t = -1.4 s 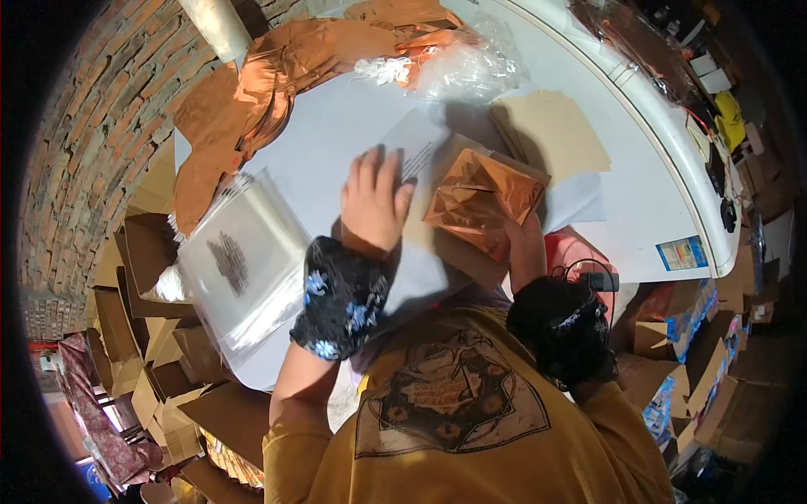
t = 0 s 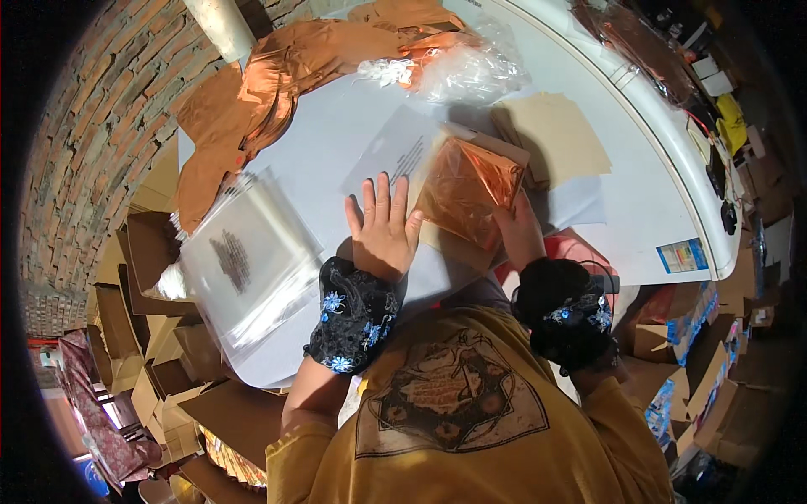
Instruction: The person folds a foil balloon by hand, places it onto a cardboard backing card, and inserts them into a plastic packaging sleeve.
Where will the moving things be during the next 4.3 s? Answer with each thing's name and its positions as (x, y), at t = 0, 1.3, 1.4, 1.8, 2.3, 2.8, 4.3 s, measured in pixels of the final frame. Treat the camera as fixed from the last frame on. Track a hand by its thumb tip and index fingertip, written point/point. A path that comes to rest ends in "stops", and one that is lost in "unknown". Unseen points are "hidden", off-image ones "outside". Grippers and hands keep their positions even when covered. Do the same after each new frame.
folded copper foil balloon: (469, 192) (435, 164) (435, 164) (420, 162) (389, 151) (415, 133) (419, 219)
tan cardboard backing card: (467, 202) (424, 174) (424, 174) (410, 168) (383, 158) (406, 137) (415, 232)
clear plastic sleeve with printed warning: (410, 176) (401, 163) (401, 164) (394, 160) (375, 146) (403, 129) (412, 224)
left hand: (417, 214)/(400, 179) (458, 193)/(440, 158) (459, 193)/(441, 158) (450, 186)/(431, 156) (444, 183)/(425, 147) (382, 154)/(371, 138) (455, 129)/(458, 112)
right hand: (501, 205)/(505, 181) (452, 188)/(456, 167) (450, 186)/(454, 166) (439, 180)/(449, 173) (432, 173)/(427, 160) (439, 167)/(443, 150) (457, 221)/(453, 224)

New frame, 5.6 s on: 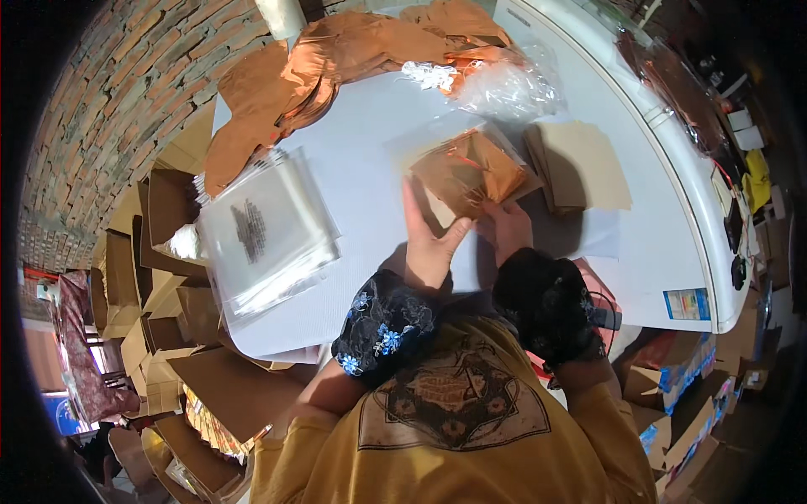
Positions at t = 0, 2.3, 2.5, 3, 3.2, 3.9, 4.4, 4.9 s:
folded copper foil balloon: (469, 174) (436, 189) (429, 223) (431, 239) (432, 240) (425, 232) (423, 225) (428, 217)
tan cardboard backing card: (469, 176) (437, 189) (430, 225) (432, 238) (432, 240) (425, 235) (420, 227) (423, 219)
clear plastic sleeve with printed warning: (464, 168) (436, 184) (429, 218) (431, 231) (431, 234) (425, 231) (418, 222) (422, 215)
left hand: (461, 218)/(415, 183) (406, 239)/(395, 223) (391, 269)/(366, 231) (394, 296)/(371, 256) (396, 297)/(376, 263) (393, 289)/(374, 260) (393, 283)/(379, 275) (398, 278)/(371, 264)
right hand: (484, 201)/(485, 197) (499, 194)/(495, 196) (495, 229)/(486, 238) (495, 248)/(488, 256) (497, 252)/(490, 249) (493, 259)/(483, 251) (486, 270)/(493, 234) (486, 252)/(490, 216)

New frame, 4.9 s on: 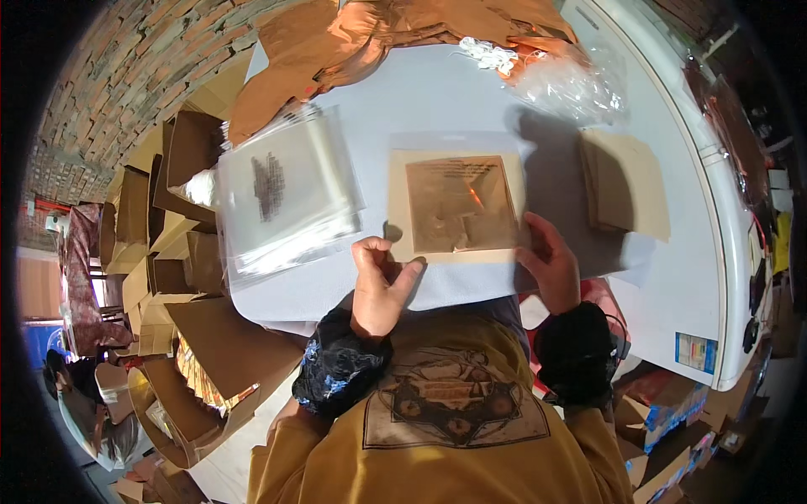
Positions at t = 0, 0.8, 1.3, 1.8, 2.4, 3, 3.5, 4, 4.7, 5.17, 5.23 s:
folded copper foil balloon: (462, 204) (465, 203) (464, 195) (465, 211) (463, 231) (460, 231) (460, 233) (460, 231) (472, 256) (472, 266) (470, 266)
tan cardboard backing card: (455, 205) (461, 205) (460, 198) (462, 213) (461, 232) (459, 231) (457, 234) (457, 234) (467, 254) (466, 263) (464, 263)
clear plastic sleeve with printed warning: (455, 200) (461, 200) (460, 195) (462, 213) (461, 232) (459, 231) (457, 234) (457, 234) (467, 254) (466, 263) (464, 263)
left hand: (418, 264)/(391, 244) (424, 266)/(409, 217) (415, 256)/(401, 226) (429, 271)/(408, 225) (420, 293)/(390, 240) (418, 290)/(401, 241) (417, 290)/(405, 246) (420, 292)/(411, 257) (425, 264)/(420, 234) (438, 217)/(429, 216) (441, 218)/(429, 220)
right hand: (515, 253)/(526, 216) (515, 263)/(528, 217) (516, 256)/(528, 219) (519, 264)/(530, 239) (518, 292)/(537, 249) (522, 293)/(537, 248) (519, 295)/(531, 244) (516, 301)/(537, 262) (519, 299)/(514, 288) (523, 298)/(521, 286) (523, 298)/(521, 288)

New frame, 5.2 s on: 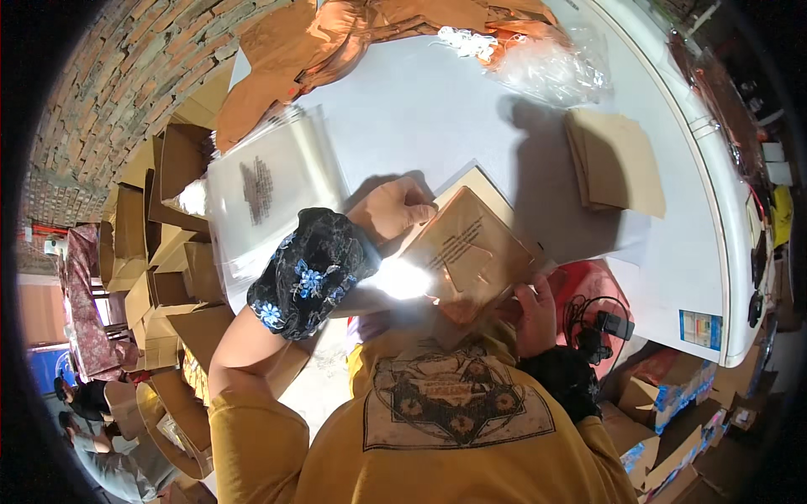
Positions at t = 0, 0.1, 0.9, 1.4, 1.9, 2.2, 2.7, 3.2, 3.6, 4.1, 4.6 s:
left hand: (428, 207)/(419, 207) (431, 208)/(419, 212) (419, 212)/(415, 218) (412, 193)/(416, 211) (424, 196)/(419, 205) (420, 200)/(417, 210) (405, 234)/(396, 239) (401, 233)/(391, 236) (401, 216)/(395, 222) (422, 211)/(417, 209) (422, 204)/(420, 201)
right hand: (520, 283)/(517, 272) (520, 284)/(517, 273) (514, 291)/(514, 278) (506, 292)/(512, 285) (504, 291)/(512, 287) (505, 291)/(512, 286) (513, 290)/(518, 282) (512, 290)/(518, 285) (505, 288)/(509, 278) stops

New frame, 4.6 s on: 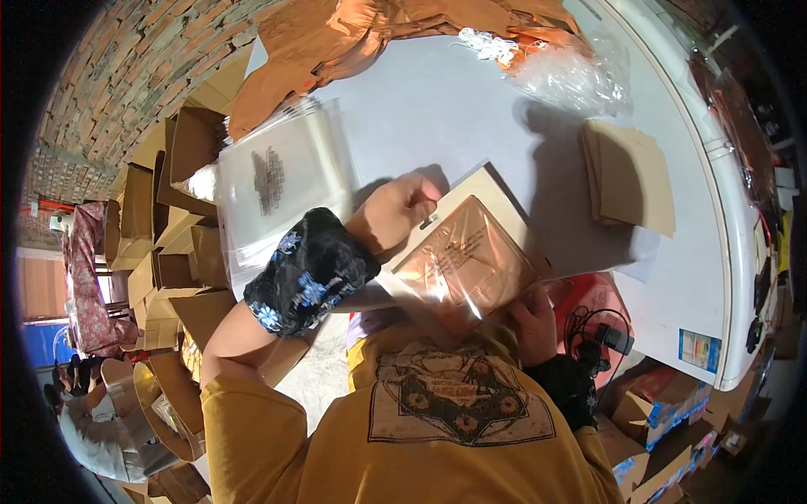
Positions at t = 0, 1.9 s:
left hand: (433, 207)/(431, 203) (435, 259)/(420, 205)

